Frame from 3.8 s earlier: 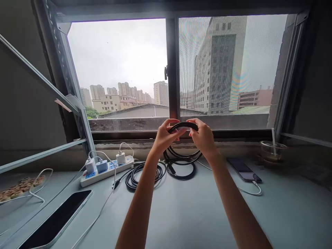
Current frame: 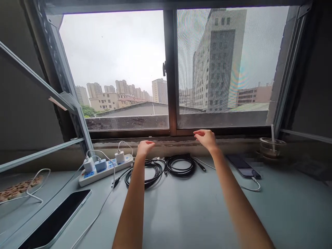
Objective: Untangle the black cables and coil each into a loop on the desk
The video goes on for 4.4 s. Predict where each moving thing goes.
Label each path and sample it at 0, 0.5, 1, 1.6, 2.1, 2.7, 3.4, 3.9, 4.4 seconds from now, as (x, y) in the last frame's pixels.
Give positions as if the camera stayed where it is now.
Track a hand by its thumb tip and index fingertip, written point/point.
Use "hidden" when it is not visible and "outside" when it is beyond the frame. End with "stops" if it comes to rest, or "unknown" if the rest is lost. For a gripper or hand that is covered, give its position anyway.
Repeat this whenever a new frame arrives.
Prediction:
black HDMI cable: (145, 174) (145, 174) (143, 175) (143, 175) (143, 175) (142, 174) (127, 138) (153, 128) (176, 126)
left hand: (157, 145)/(154, 146) (166, 172)/(159, 172) (167, 175)/(163, 170) (161, 160)/(159, 162) (165, 165)/(162, 164) (158, 156)/(155, 156) (122, 121)/(120, 120) (146, 106)/(141, 106) (145, 109)/(140, 109)
right hand: (196, 135)/(193, 134) (198, 121)/(194, 120) (199, 120)/(195, 119) (209, 117)/(204, 114) (208, 118)/(203, 116) (207, 118)/(203, 116) (189, 135)/(187, 138) (158, 136)/(152, 137) (217, 96)/(186, 112)

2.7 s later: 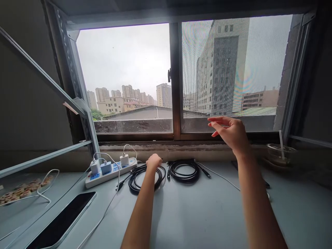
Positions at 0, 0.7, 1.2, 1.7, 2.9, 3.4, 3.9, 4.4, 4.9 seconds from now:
black HDMI cable: (147, 177) (133, 141) (159, 132) (182, 131) (192, 143) (200, 145) (199, 146) (200, 140) (205, 141)
left hand: (163, 159)/(159, 159) (129, 125)/(127, 123) (153, 111)/(149, 111) (152, 113)/(147, 114) (165, 124)/(162, 114) (183, 120)/(183, 113) (181, 115)/(182, 105) (189, 115)/(189, 103) (201, 121)/(195, 104)
right hand: (212, 123)/(208, 121) (194, 139)/(192, 142) (164, 140)/(157, 140) (222, 102)/(191, 117) (227, 108)/(223, 98) (211, 116)/(206, 120) (206, 115)/(201, 121) (196, 126)/(198, 114) (199, 127)/(203, 109)

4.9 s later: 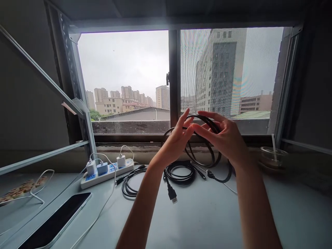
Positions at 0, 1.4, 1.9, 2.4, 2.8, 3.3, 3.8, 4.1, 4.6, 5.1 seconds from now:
black HDMI cable: (197, 143) (203, 135) (191, 144) (205, 144) (208, 129) (215, 121) (195, 127) (206, 118) (186, 128) (184, 142)
left hand: (194, 125)/(190, 108) (189, 127)/(185, 122) (173, 125)/(167, 138) (191, 132)/(186, 143) (188, 131)/(187, 141) (202, 139)/(204, 154) (206, 143)/(217, 180) (193, 131)/(197, 128) (172, 121)/(177, 122) (181, 125)/(178, 137)
right hand: (193, 130)/(197, 113) (203, 124)/(204, 114) (196, 126)/(202, 111) (209, 121)/(207, 110) (218, 111)/(223, 101) (229, 114)/(241, 103) (205, 124)/(213, 125) (221, 121)/(233, 117) (198, 125)/(199, 122) (183, 132)/(189, 117)

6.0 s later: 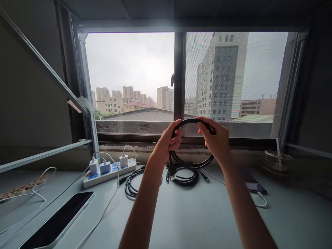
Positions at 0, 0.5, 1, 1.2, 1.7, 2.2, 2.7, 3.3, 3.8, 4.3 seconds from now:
black HDMI cable: (191, 143) (191, 143) (196, 140) (194, 139) (183, 130) (186, 131) (187, 130) (189, 131) (183, 127) (189, 134)
left hand: (181, 119)/(177, 135) (181, 120)/(180, 134) (196, 121)/(186, 138) (195, 121)/(184, 138) (172, 113)/(169, 134) (161, 114)/(160, 135) (157, 121)/(167, 134) (164, 125)/(166, 135) (153, 124)/(160, 135) (164, 119)/(164, 134)
right hand: (198, 124)/(195, 120) (197, 124)/(195, 120) (203, 121)/(204, 118) (200, 121)/(200, 121) (196, 127)/(197, 125) (198, 127)/(198, 130) (200, 130)/(200, 130) (199, 123)/(195, 130) (197, 123)/(199, 133) (217, 111)/(193, 117)

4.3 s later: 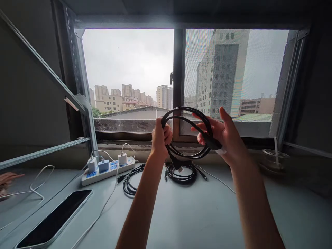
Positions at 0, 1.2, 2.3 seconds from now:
black HDMI cable: (187, 133) (185, 144) (183, 168)
left hand: (162, 117)/(162, 133) (179, 142)/(174, 141) (174, 162)/(170, 162)
right hand: (215, 109)/(191, 116) (193, 137)/(194, 130) (189, 163)/(190, 160)

